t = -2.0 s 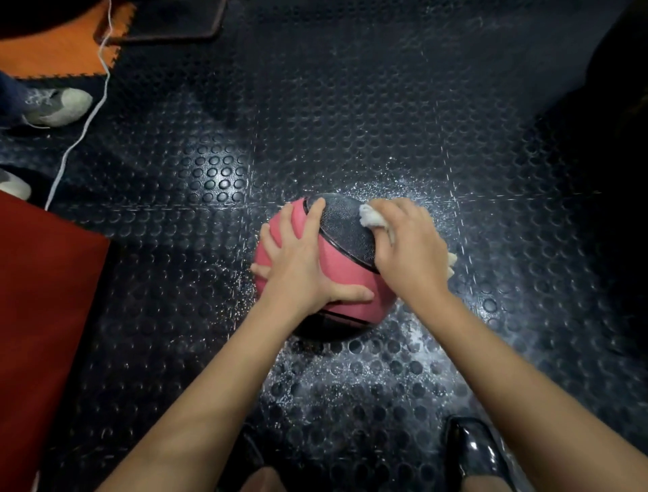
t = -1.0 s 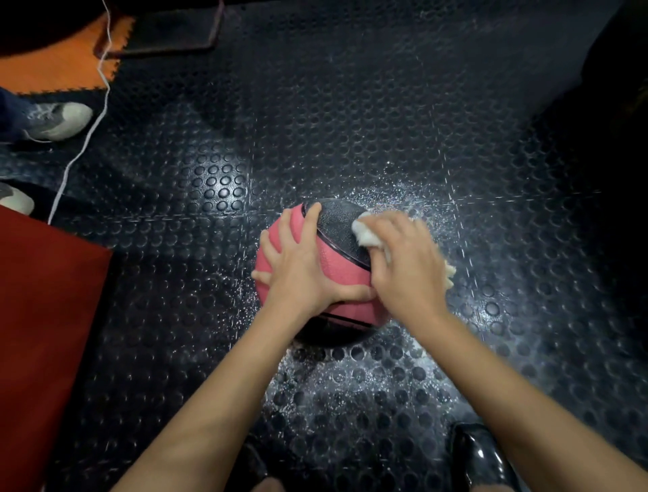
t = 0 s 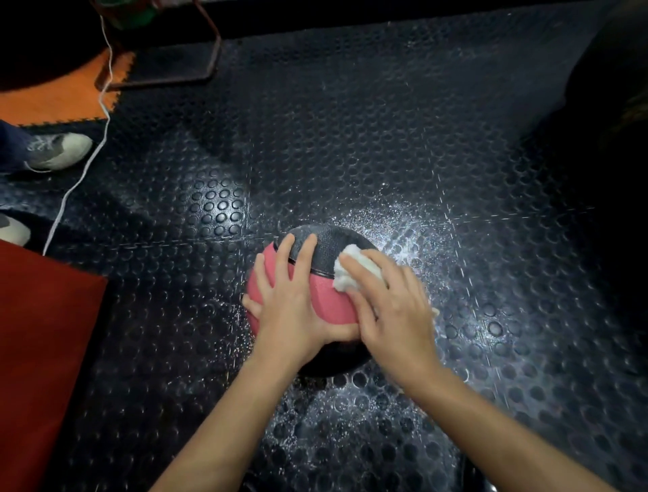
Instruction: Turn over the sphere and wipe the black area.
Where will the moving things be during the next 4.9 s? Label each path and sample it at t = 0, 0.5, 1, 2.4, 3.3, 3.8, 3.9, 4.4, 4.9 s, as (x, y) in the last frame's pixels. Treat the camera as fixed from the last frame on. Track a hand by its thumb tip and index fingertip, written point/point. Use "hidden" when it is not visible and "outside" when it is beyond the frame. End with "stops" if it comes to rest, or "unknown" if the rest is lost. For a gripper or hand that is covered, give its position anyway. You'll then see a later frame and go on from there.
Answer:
pink and black medicine ball: (322, 300) (324, 297) (322, 287) (322, 290) (316, 293) (331, 300) (330, 300) stops
white cleaning cloth: (358, 270) (363, 238) (365, 229) (348, 254) (357, 270) (335, 239) (347, 257) (359, 272) (341, 261)
left hand: (371, 329)/(311, 233) (374, 324)/(312, 228) (372, 301)/(306, 215) (356, 299)/(300, 213) (354, 291)/(286, 213) (365, 324)/(302, 224) (364, 322)/(304, 223) (366, 334)/(306, 228) (367, 328)/(297, 231)
right hand: (348, 285)/(341, 257) (355, 229)/(352, 213) (358, 220)/(358, 207) (337, 259)/(337, 244) (350, 281)/(344, 265) (325, 232)/(318, 217) (339, 263)/(334, 248) (354, 279)/(351, 266) (338, 262)/(335, 250)

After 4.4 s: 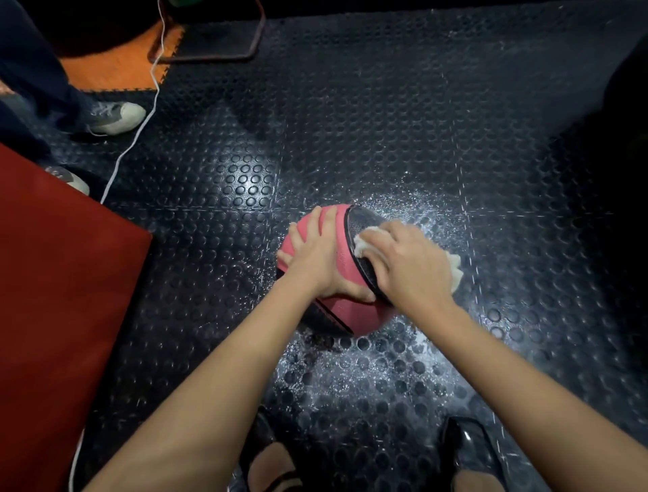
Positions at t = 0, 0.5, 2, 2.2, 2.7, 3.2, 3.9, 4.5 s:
white cleaning cloth: (373, 244) (358, 234) (367, 233) (366, 221) (362, 210) (342, 214) (390, 222) (348, 219)
left hand: (373, 297)/(331, 203) (374, 293)/(323, 205) (373, 280)/(317, 204) (374, 280)/(317, 203) (379, 286)/(321, 205) (379, 281)/(317, 204) (377, 283)/(316, 205) (373, 274)/(320, 202)
right hand: (368, 249)/(367, 239) (356, 234)/(354, 223) (356, 233)/(355, 224) (360, 214)/(360, 207) (354, 202)/(353, 199) (336, 208)/(334, 198) (378, 207)/(379, 203) (339, 211)/(337, 204)

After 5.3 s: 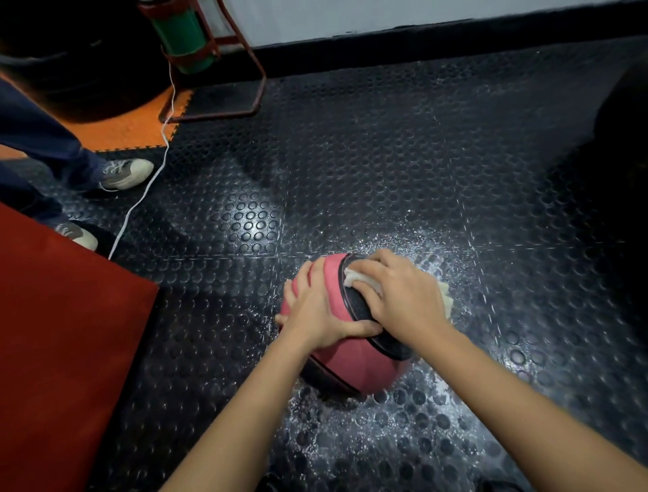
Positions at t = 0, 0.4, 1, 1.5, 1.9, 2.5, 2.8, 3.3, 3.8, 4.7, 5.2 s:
white cleaning cloth: (364, 281) (367, 280) (375, 256) (367, 247) (357, 257) (352, 253) (363, 284) (366, 285) (366, 262) (394, 272) (403, 274)
left hand: (384, 332)/(323, 253) (383, 326)/(325, 252) (386, 322)/(324, 252) (384, 323)/(332, 245) (384, 331)/(332, 249) (392, 340)/(332, 255) (379, 330)/(325, 250) (382, 333)/(325, 251) (388, 342)/(327, 255) (390, 344)/(326, 259) (387, 350)/(340, 256)
right hand: (351, 278)/(348, 264) (356, 277)/(355, 265) (363, 246)/(361, 240) (355, 239)/(352, 233) (349, 251)/(351, 245) (340, 247)/(341, 248) (353, 289)/(354, 279) (358, 292)/(358, 282) (360, 256)/(361, 254) (379, 260)/(380, 248) (389, 256)/(387, 251)

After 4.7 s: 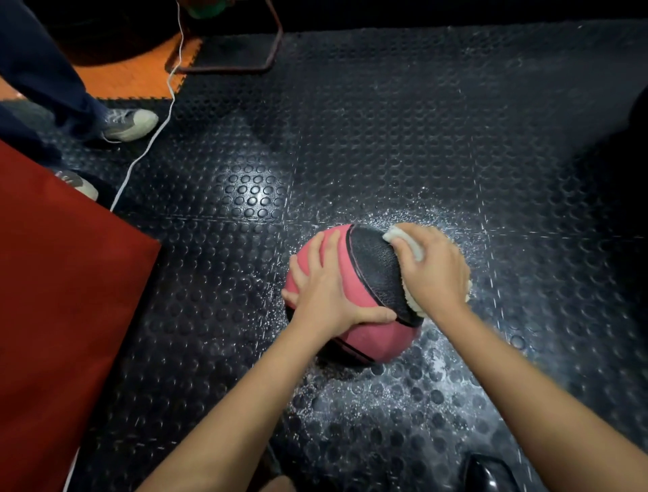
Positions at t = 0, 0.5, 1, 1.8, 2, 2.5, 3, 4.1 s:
pink and black medicine ball: (354, 294) (357, 298) (353, 302) (356, 300) (356, 302) (355, 303) (350, 304) (343, 311)
white cleaning cloth: (407, 246) (416, 249) (390, 263) (378, 252) (402, 245) (373, 252) (416, 279) (374, 245)
left hand: (397, 318)/(337, 227) (394, 323)/(352, 225) (391, 327)/(345, 230) (396, 321)/(346, 227) (400, 328)/(347, 231) (397, 330)/(343, 232) (398, 293)/(339, 224) (387, 312)/(328, 232)
right hand: (393, 232)/(395, 221) (404, 229)/(402, 225) (380, 257)/(375, 250) (368, 254)/(368, 245) (392, 231)/(388, 228) (367, 250)/(362, 245) (410, 254)/(410, 243) (359, 233)/(359, 229)

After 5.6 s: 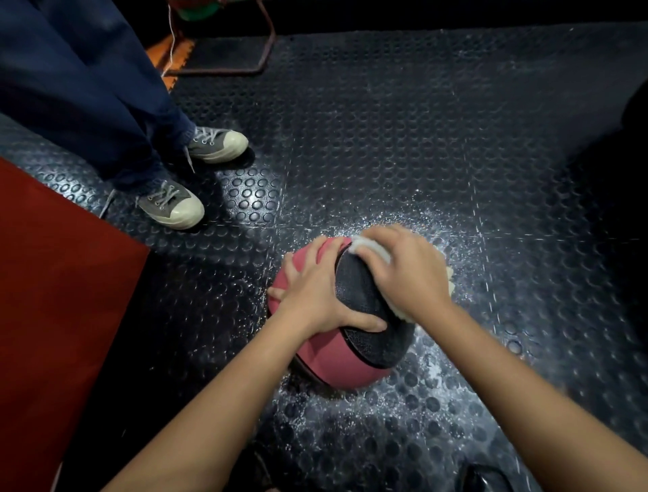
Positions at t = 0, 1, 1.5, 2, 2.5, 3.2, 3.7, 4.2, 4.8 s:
pink and black medicine ball: (343, 312) (339, 313) (336, 311) (326, 293) (329, 290) (321, 287) stops
white cleaning cloth: (375, 252) (362, 257) (391, 258) (340, 255) (354, 240) (331, 253) (349, 269) (380, 263) (368, 270)
left hand: (384, 327)/(346, 234) (384, 326)/(341, 236) (379, 320)/(341, 231) (354, 315)/(307, 223) (369, 311)/(326, 221) (350, 309)/(311, 221) (331, 316)/(292, 225) (348, 317)/(305, 225) (350, 318)/(303, 226)
right hand: (357, 240)/(355, 238) (347, 248)/(345, 241) (370, 234)/(369, 229) (321, 247)/(324, 239) (339, 234)/(343, 224) (316, 259)/(328, 251) (332, 270)/(338, 261) (362, 245)/(367, 238) (353, 268)/(355, 256)

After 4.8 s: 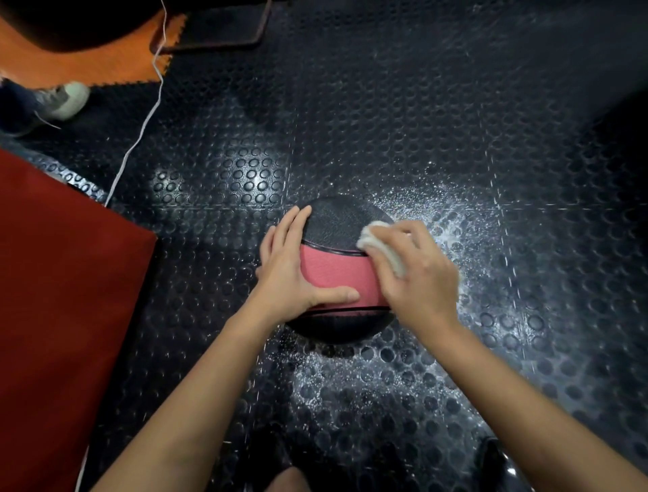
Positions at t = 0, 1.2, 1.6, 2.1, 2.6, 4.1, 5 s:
pink and black medicine ball: (334, 270) (339, 269) (337, 267) (339, 270) (342, 268) (342, 272) (358, 279)
white cleaning cloth: (383, 246) (415, 245) (405, 242) (407, 240) (402, 214) (445, 213) (383, 259)
left hand: (366, 297)/(312, 204) (373, 299)/(324, 203) (378, 277)/(319, 195) (385, 284)/(334, 195) (388, 284)/(338, 193) (379, 276)/(311, 199) (394, 307)/(338, 203)
right hand: (367, 245)/(368, 233) (399, 209)/(400, 207) (390, 223)/(392, 216) (387, 224)/(388, 217) (382, 199)/(384, 196) (432, 198)/(445, 196) (387, 277)/(369, 243)

